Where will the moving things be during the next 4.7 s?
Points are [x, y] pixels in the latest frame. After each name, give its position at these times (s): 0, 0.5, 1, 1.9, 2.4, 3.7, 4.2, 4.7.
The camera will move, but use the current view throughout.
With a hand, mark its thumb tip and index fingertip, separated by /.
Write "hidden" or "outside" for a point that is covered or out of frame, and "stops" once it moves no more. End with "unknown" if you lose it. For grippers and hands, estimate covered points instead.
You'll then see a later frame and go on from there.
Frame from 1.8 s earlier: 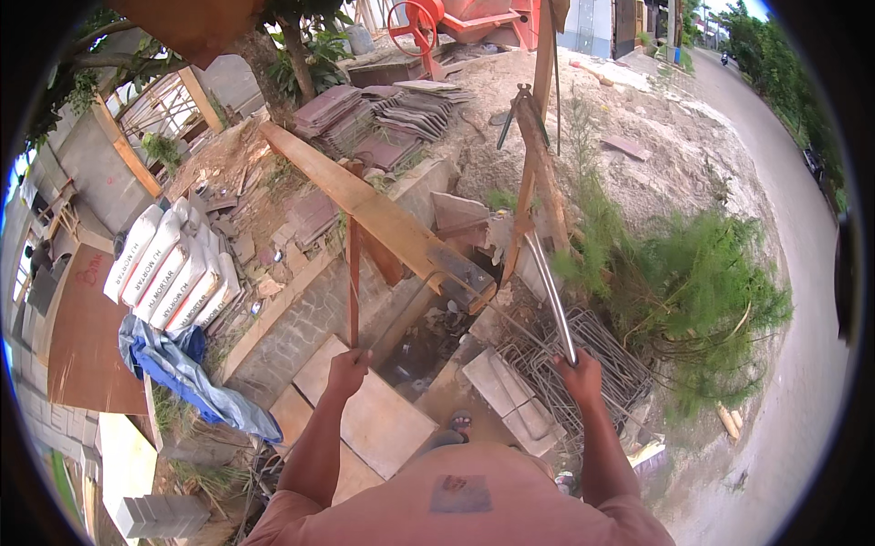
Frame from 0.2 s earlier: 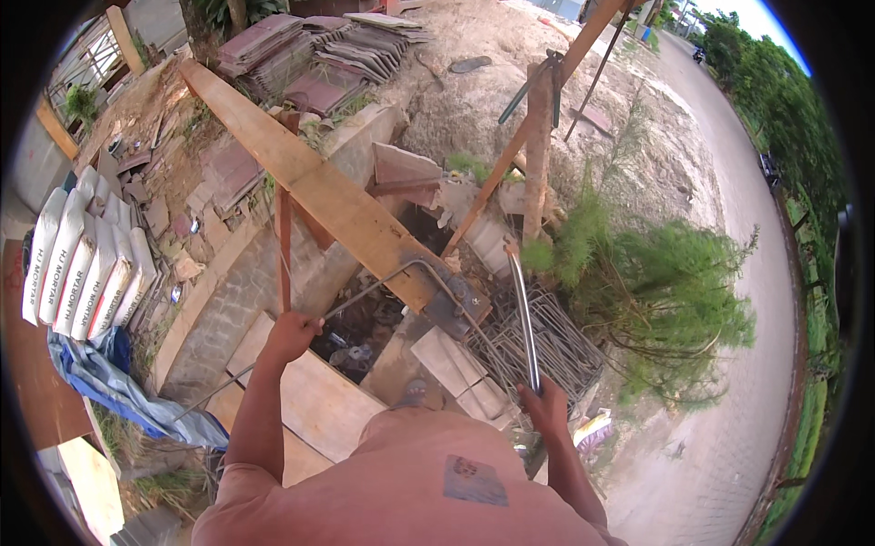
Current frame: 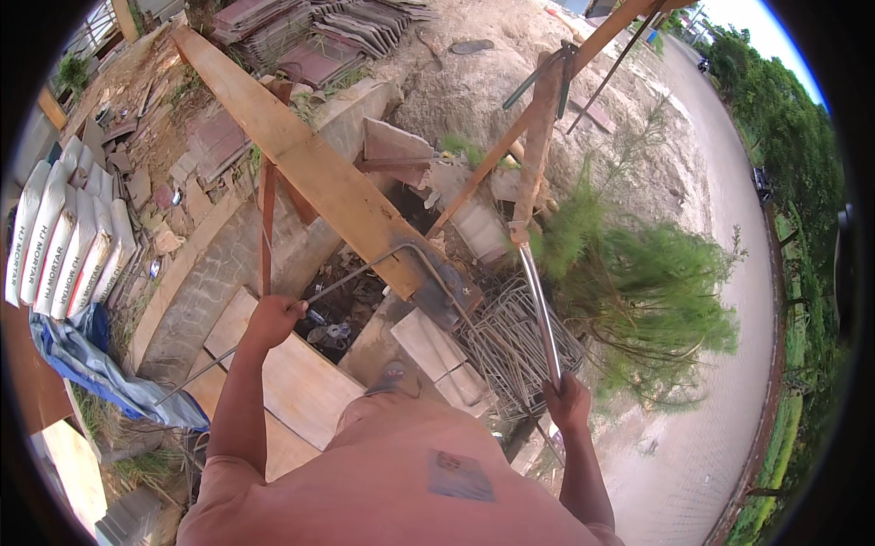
steel rebar bending lever: [541, 314] [534, 323] [541, 292] [509, 253] [518, 260] [513, 347] [485, 372] [501, 364]
left hand: [305, 305]/[298, 315] [308, 305]/[300, 315] [307, 308]/[300, 319] [538, 436]/[515, 431] [501, 450]/[491, 444] [349, 430]/[344, 428] [300, 376]/[295, 375] [270, 306]/[266, 310]
right hand: [547, 383]/[561, 387] [598, 329]/[599, 326] [588, 266]/[589, 263] [557, 251]/[560, 247] [567, 269]/[570, 267] [538, 393]/[553, 396] [497, 428]/[508, 437] [513, 427]/[524, 432]

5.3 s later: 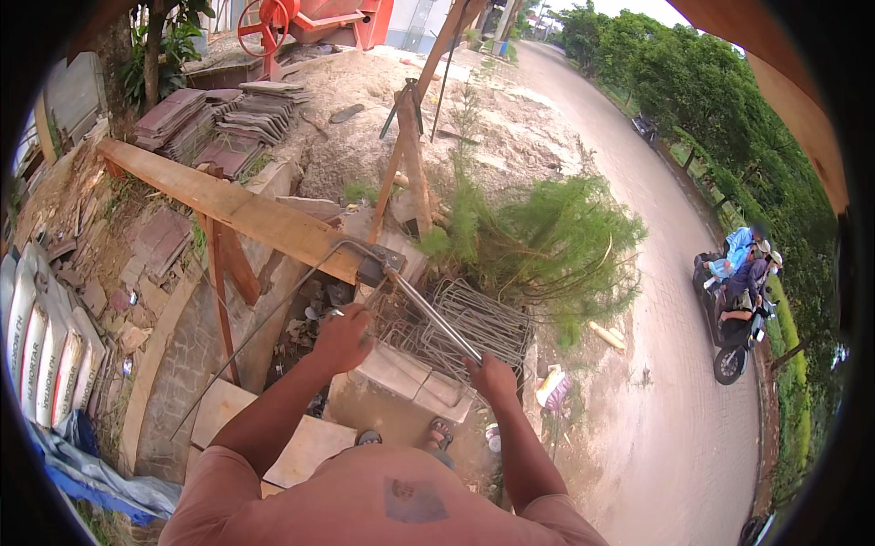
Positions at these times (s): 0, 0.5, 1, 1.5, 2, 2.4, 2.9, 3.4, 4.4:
steel rebar bending lever: [437, 319] [465, 306] [456, 311] [440, 327] [451, 301] [445, 230] [482, 242] [431, 189] [399, 190]
bent steel rebar rod: [358, 246] [385, 241] [378, 242] [360, 246] [350, 168] [354, 12] [281, 90] [227, 258] [195, 276]
left hand: [370, 343]/[369, 315] [508, 357]/[511, 356] [491, 374]/[499, 366] [289, 303]/[278, 316] [313, 304]/[316, 323] [401, 194]/[417, 206] [300, 108]/[289, 107] [346, 275]/[288, 193] [245, 241]/[206, 258]
right hand: [470, 361]/[485, 367] [500, 364]/[510, 357] [492, 372]/[502, 367] [471, 374]/[485, 375] [462, 352]/[469, 357] [443, 310]/[440, 309] [474, 315]/[477, 317] [417, 244]/[419, 241] [409, 244]/[414, 238]

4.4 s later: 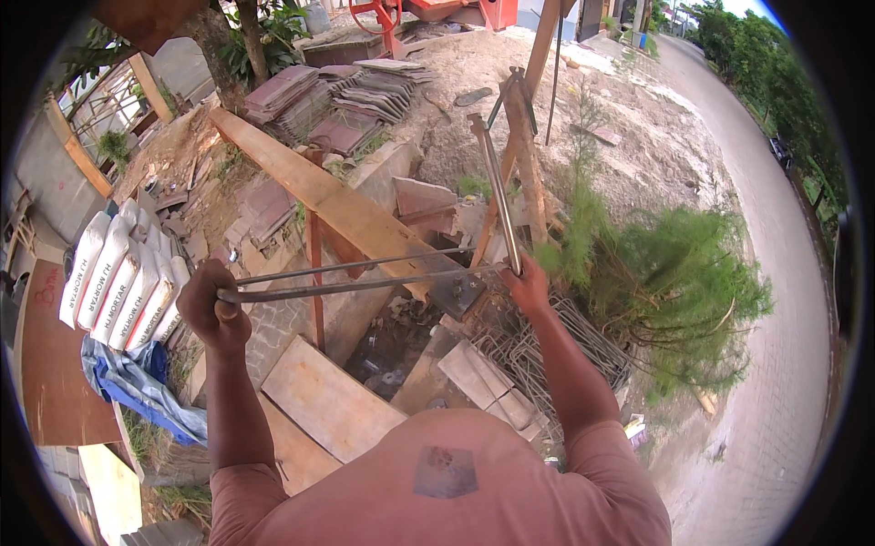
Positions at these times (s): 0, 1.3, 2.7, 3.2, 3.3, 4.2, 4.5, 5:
steel rebar bending lever: [500, 202] [523, 250] [565, 291] [567, 339] [566, 333] [559, 310] [555, 316] [530, 372]
bent steel rebar rod: [232, 292] [315, 86] [346, 192] [345, 191] [344, 191] [342, 189] [346, 186] [352, 184]
left hand: [226, 306]/[224, 292] [312, 93]/[297, 108] [352, 209]/[338, 194] [348, 208]/[334, 192] [348, 209]/[334, 193] [343, 209]/[330, 193] [344, 203]/[332, 188] [354, 201]/[342, 186]
right hand: [501, 268]/[510, 261] [516, 320]/[522, 314] [551, 359]/[560, 365] [620, 329]/[625, 326] [620, 311]/[622, 308] [601, 277]/[600, 272] [607, 300]/[605, 297] [562, 419]/[570, 425]

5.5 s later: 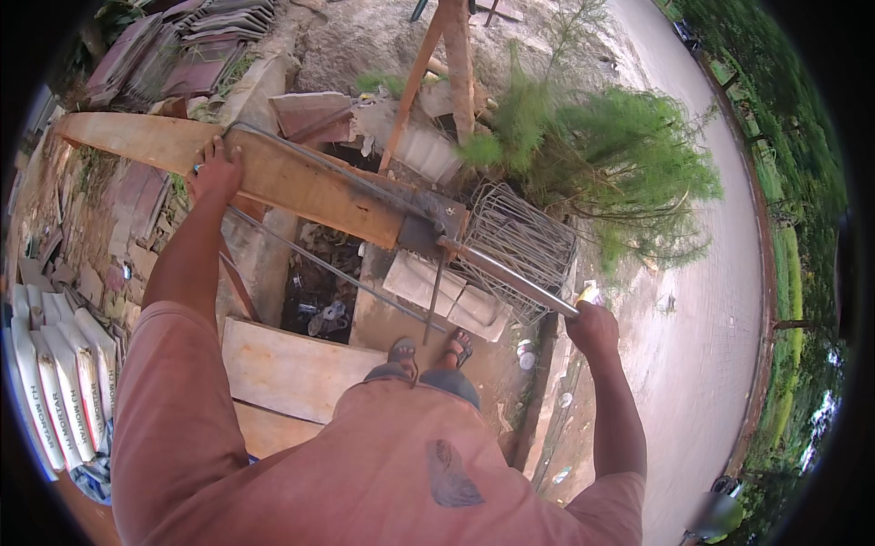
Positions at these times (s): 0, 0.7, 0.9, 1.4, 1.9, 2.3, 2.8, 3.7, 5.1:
steel rebar bending lever: [511, 277] [521, 285] [518, 289] [501, 308] [528, 271] [525, 312] [372, 281] [465, 178] [482, 171]
bent steel rebar rod: [230, 128] [227, 118] [227, 113] [227, 123] [227, 129] [226, 133] [225, 140] [202, 139] [221, 146]
left hand: [236, 151]/[216, 138] [231, 140]/[211, 128] [234, 131]/[214, 119] [233, 147]/[213, 134] unknown
right hand: [572, 315]/[577, 318] [583, 333]/[589, 333] [574, 351]/[580, 349] [549, 374]/[556, 368] [598, 296]/[599, 298] [526, 352]/[531, 354] [424, 336]/[421, 321] [476, 290]/[476, 288] [475, 249]/[480, 254]

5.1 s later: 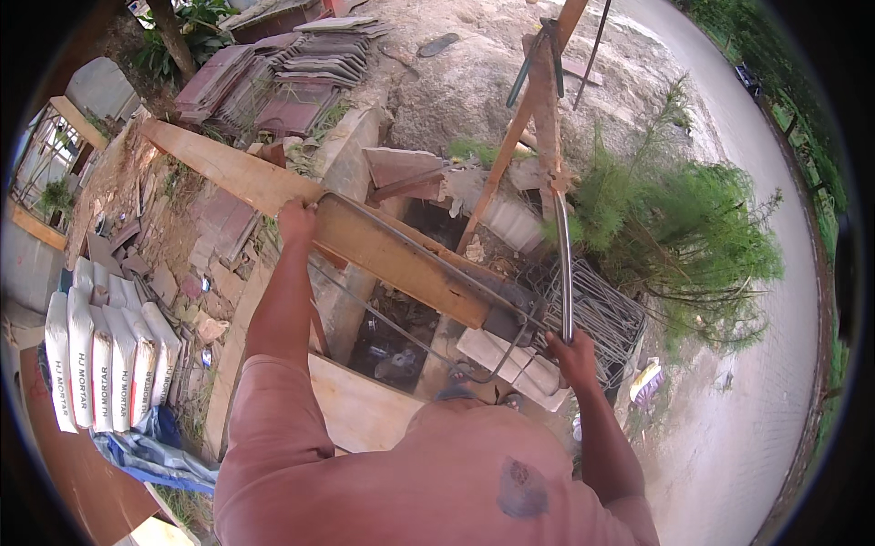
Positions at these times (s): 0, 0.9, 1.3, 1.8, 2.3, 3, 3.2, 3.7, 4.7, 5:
steel rebar bending lever: [565, 262] [619, 350] [616, 310] [600, 302] [592, 304] [527, 396] [534, 396] [637, 361] [635, 361] [641, 337]
bent steel rebar rod: [320, 198] [330, 188] [328, 185] [324, 185] [319, 180] [311, 148] [326, 168] [329, 181] [463, 339] [551, 388]
left hand: [311, 205]/[302, 205] [318, 194]/[302, 193] [316, 191]/[300, 190] [315, 190]/[299, 190] [307, 187]/[295, 185] [310, 171]/[298, 167] [313, 177]/[303, 173] [320, 195]/[307, 184] [441, 349]/[421, 353] [519, 415]/[495, 422]
right hand: [549, 335]/[553, 340] [666, 337]/[678, 339] [659, 261]/[671, 262] [630, 245]/[642, 244] [636, 252]/[645, 251] [551, 469]/[555, 477] [552, 469]/[557, 478] [615, 421]/[614, 434] [627, 413]/[627, 421] [642, 401]/[644, 389]

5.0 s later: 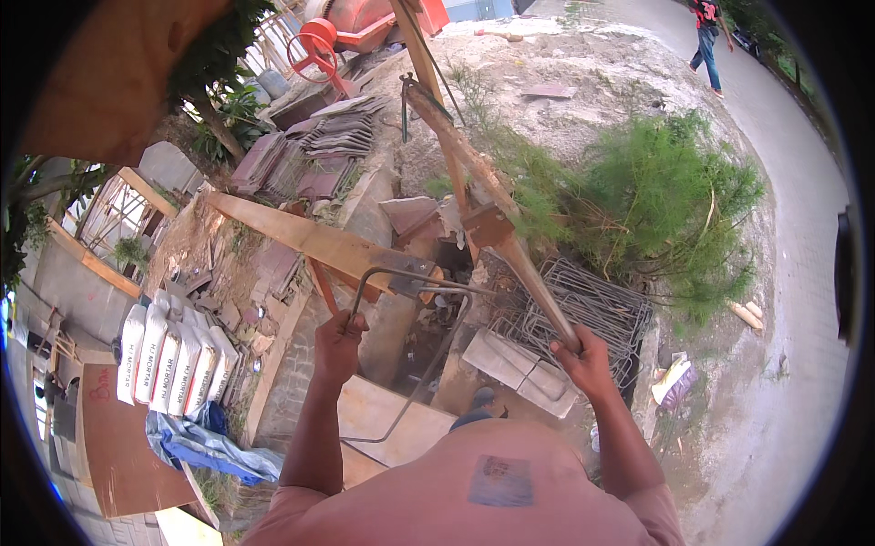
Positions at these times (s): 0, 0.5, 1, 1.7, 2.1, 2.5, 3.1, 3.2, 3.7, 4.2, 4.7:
steel rebar bending lever: [530, 280] [522, 318] [543, 349] [453, 326] [485, 277] [559, 326] [560, 328] [545, 313] [484, 304] [495, 308] [501, 298]
bent steel rebar rod: [403, 307] [472, 358] [484, 382] [439, 404] [397, 361] [401, 356] stops
left hand: [362, 314]/[361, 329] [456, 351]/[438, 352] [488, 352]/[470, 348] [418, 335]/[416, 333] [376, 316]/[375, 316] [365, 284]/[372, 292] [367, 288]/[374, 299] stops
right hand: [553, 348]/[563, 340] [536, 356]/[543, 340] [554, 377]/[565, 370] [492, 347]/[495, 333] [496, 319]/[506, 317] [547, 353]/[552, 356] [548, 361]/[558, 367] [537, 349]/[551, 354] [502, 328]/[521, 329] [516, 330]/[538, 329] [525, 325]/[545, 325]

